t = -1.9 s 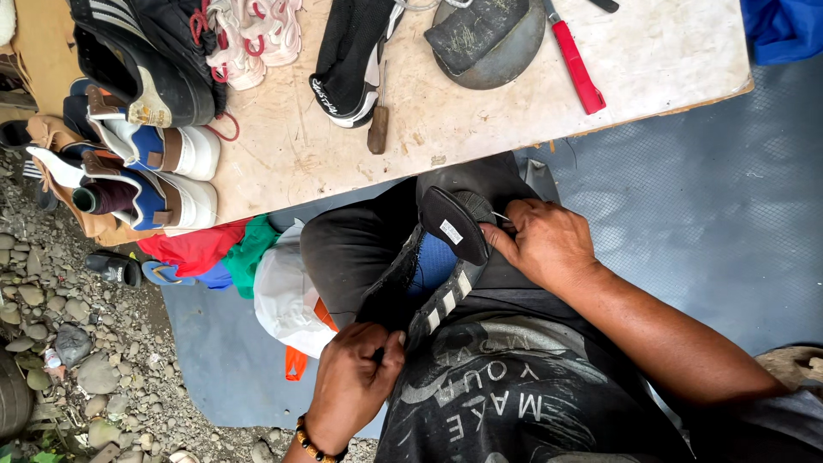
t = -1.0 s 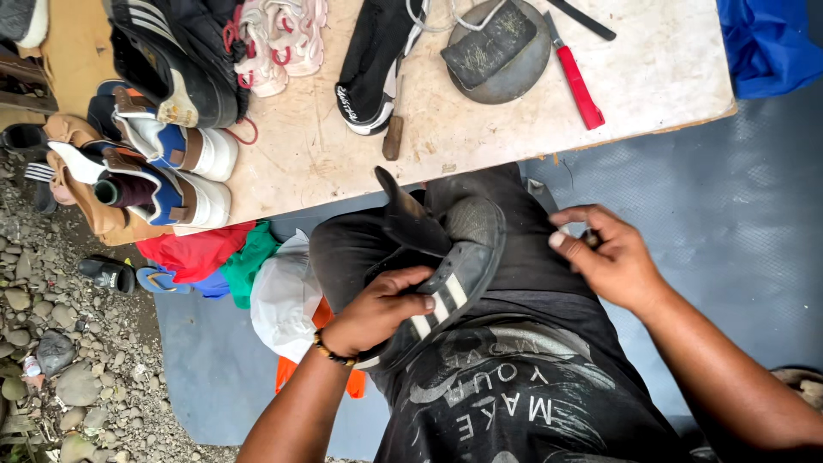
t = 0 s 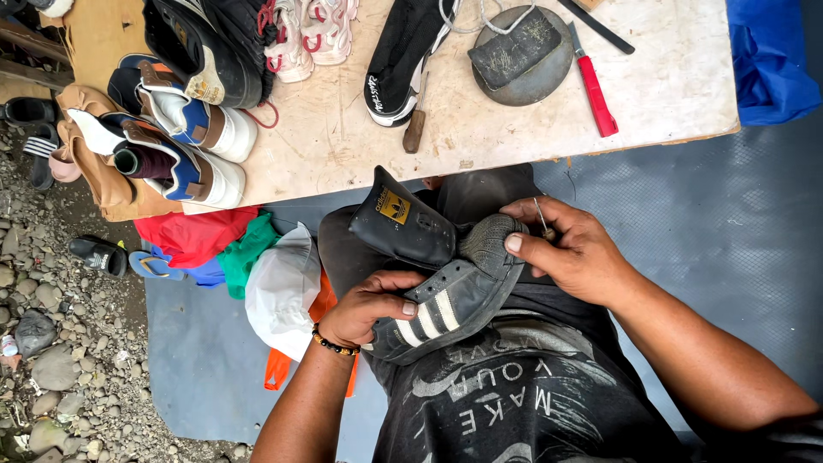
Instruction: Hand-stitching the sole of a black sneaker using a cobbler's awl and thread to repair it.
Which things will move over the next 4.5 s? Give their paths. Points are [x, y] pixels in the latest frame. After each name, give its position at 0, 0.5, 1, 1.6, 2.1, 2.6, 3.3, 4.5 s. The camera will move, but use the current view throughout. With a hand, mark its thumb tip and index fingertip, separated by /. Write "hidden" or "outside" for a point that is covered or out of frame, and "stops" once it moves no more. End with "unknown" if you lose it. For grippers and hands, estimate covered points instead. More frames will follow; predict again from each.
black sneaker with white stripes: [444, 291] [452, 289] [453, 288] [457, 269] stops
stitching awl with rounded handle: [548, 230] [546, 221] [543, 220] [579, 225] [545, 235] [543, 236] [533, 239] [540, 222]
left hand: [413, 318]/[436, 293] [422, 314]/[441, 291] [431, 316]/[445, 286] [472, 247]/[480, 232] [486, 242]/[481, 230] [499, 247]/[485, 237] [496, 258]/[480, 259] [481, 258]/[474, 250]
right hand: [506, 243]/[502, 208] [509, 245]/[506, 214] [500, 240]/[499, 214] [554, 229]/[543, 215] [538, 238]/[520, 217] [544, 240]/[523, 225] [536, 246]/[526, 243] [550, 221]/[522, 226]

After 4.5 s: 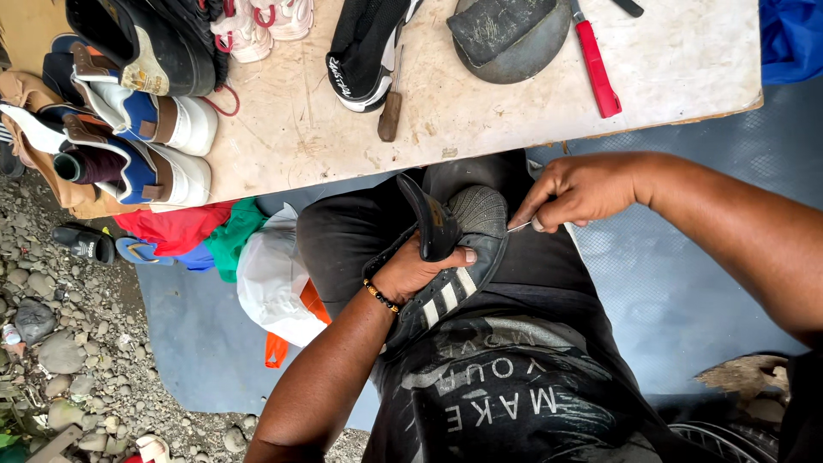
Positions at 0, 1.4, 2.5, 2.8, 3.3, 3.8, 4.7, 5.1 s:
black sneaker with white stripes: [445, 271] [451, 273] [451, 272] [450, 271] [445, 274] [433, 283] [443, 277] [444, 274]
stitching awl with rounded handle: [532, 224] [521, 238] stops
left hand: [470, 257]/[462, 248] [482, 261]/[456, 269] [481, 264]/[478, 261] [487, 265]/[487, 255] [484, 264]/[474, 260] [374, 317]/[359, 293] [467, 255]/[479, 233] [462, 246]/[475, 238]
right hand: [543, 224]/[512, 227] [534, 248]/[544, 246] [523, 248]/[522, 246] [519, 249]/[525, 249] [512, 249]/[528, 245] [522, 249]/[524, 236] [514, 240]/[521, 235] [509, 238]/[534, 231]

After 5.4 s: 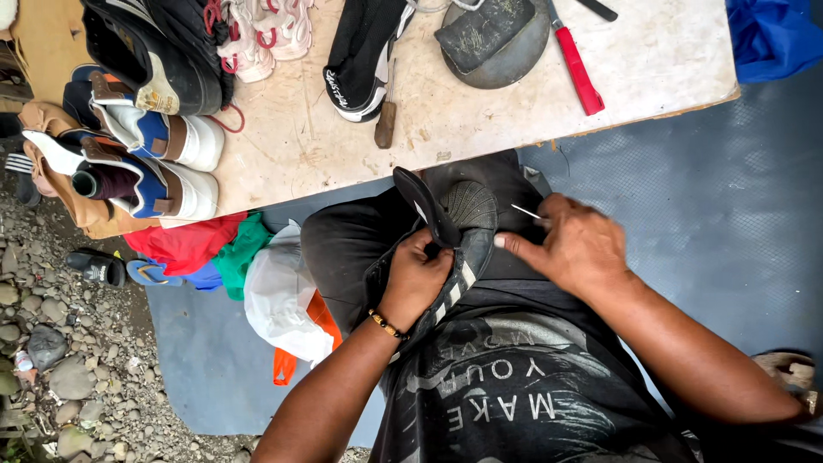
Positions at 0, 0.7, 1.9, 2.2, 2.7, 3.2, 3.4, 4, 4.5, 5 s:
black sneaker with white stripes: [444, 268] [442, 266] [439, 262] [439, 262] [441, 261] [440, 259] [439, 259] [431, 264] [427, 266] [415, 319]
stitching awl with rounded handle: [540, 220] [520, 223] [586, 232] [690, 215] [540, 205] [524, 206] [522, 208] [516, 213] [612, 207] [538, 257]
left hand: [448, 244]/[457, 230] [441, 262]/[425, 282] [426, 259]/[432, 256] [413, 296]/[397, 313] [438, 265]/[441, 248] [454, 264]/[443, 278] [423, 292]/[399, 316] [394, 321]/[373, 350] [420, 298]/[435, 276] [385, 340]/[386, 315]
right hand: [501, 243]/[537, 227] [481, 249]/[519, 232] [585, 217]/[568, 211] [685, 195]/[662, 178] [515, 204]/[517, 207] [490, 215]/[523, 209] [494, 218]/[527, 217] [490, 221]/[522, 220] [573, 209]/[574, 200] [510, 270]/[488, 224]

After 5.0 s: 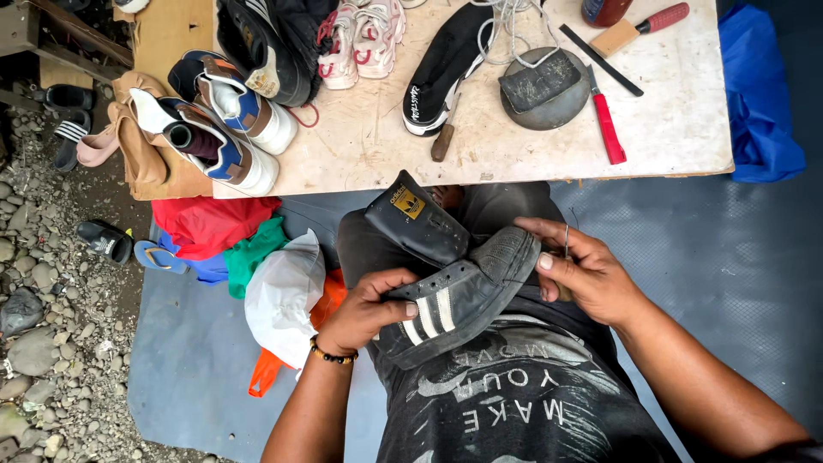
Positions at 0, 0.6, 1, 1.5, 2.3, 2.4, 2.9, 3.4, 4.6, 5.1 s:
black sneaker with white stripes: [450, 293] [419, 309] [424, 311] [426, 315] [430, 265] [436, 262] [463, 264] [469, 264] stops
stitching awl with rounded handle: [567, 252] [537, 282] [537, 287] [537, 291] [560, 226] [556, 225] [558, 213] [567, 249] [549, 242] [549, 243]
left hand: [418, 309]/[422, 288] [482, 369]/[463, 300] [480, 353]/[466, 307] [483, 352]/[463, 301] [453, 308]/[451, 295] [458, 305]/[454, 285] [442, 292]/[447, 278] [507, 263]/[503, 258] [491, 257]/[488, 244] [488, 260]/[488, 247]
right hand: [543, 259]/[526, 221] [508, 310]/[492, 266] [508, 315]/[493, 269] [510, 319]/[492, 273] [535, 243]/[522, 212] [532, 234]/[522, 211] [526, 219]/[524, 202] [538, 258]/[537, 240] [550, 247]/[529, 230] [551, 248]/[530, 233]

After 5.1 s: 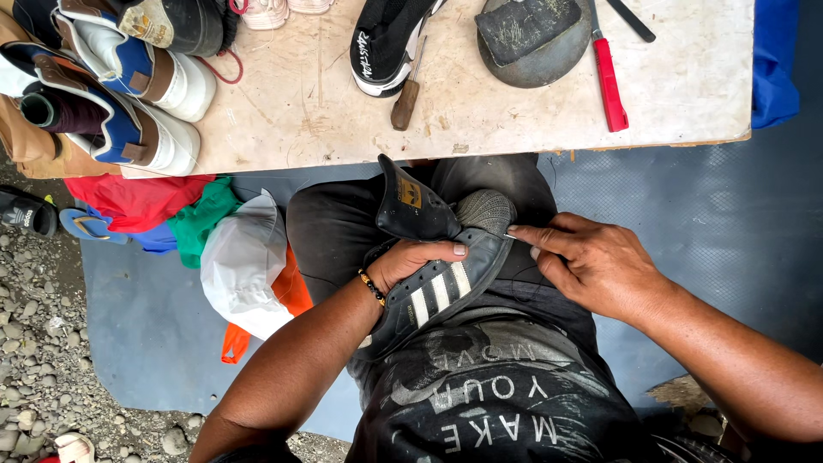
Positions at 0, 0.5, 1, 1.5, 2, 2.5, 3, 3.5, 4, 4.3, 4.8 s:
black sneaker with white stripes: [444, 271] [443, 274] [442, 276] [443, 277] [438, 272] [425, 282] [425, 280] [433, 277] [436, 272] [440, 271] [421, 282]
stitching awl with rounded handle: [538, 244] [536, 245] [531, 248] [525, 248] [516, 240] [532, 247] [518, 242] [515, 246] [519, 248] [622, 260] [523, 245]
left hand: [466, 261]/[465, 243] [467, 268]/[470, 247] [471, 271]/[472, 252] [470, 271]/[470, 255] [474, 259]/[467, 240] [341, 293]/[345, 283] [414, 273]/[426, 264] [459, 256]/[468, 249] [462, 248]/[471, 236] [469, 253]/[483, 239] [305, 300]/[317, 274]
right hand: [540, 251]/[516, 232] [540, 257]/[516, 238] [533, 255]/[521, 244] [527, 260]/[531, 259] [516, 259]/[526, 255] [521, 253]/[525, 246] [517, 251]/[531, 241] [516, 251]/[532, 247] [510, 249]/[520, 246] [601, 243]/[594, 253] [490, 259]/[511, 246]

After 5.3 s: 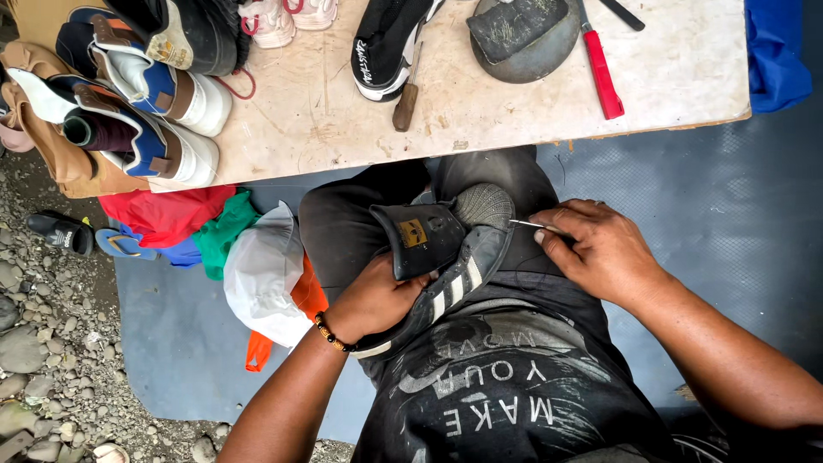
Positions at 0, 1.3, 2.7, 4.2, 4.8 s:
stitching awl with rounded handle: [543, 229] [544, 233] [522, 216] [530, 234] [527, 232]
left hand: [433, 270]/[444, 263] [427, 271]/[444, 252] [436, 271]/[439, 257] [474, 264]/[475, 247] [476, 267]/[478, 251]
right hand: [539, 234]/[532, 222] [535, 241]/[528, 227] [482, 246]/[520, 228] [527, 237]/[505, 219] [529, 239]/[512, 228]

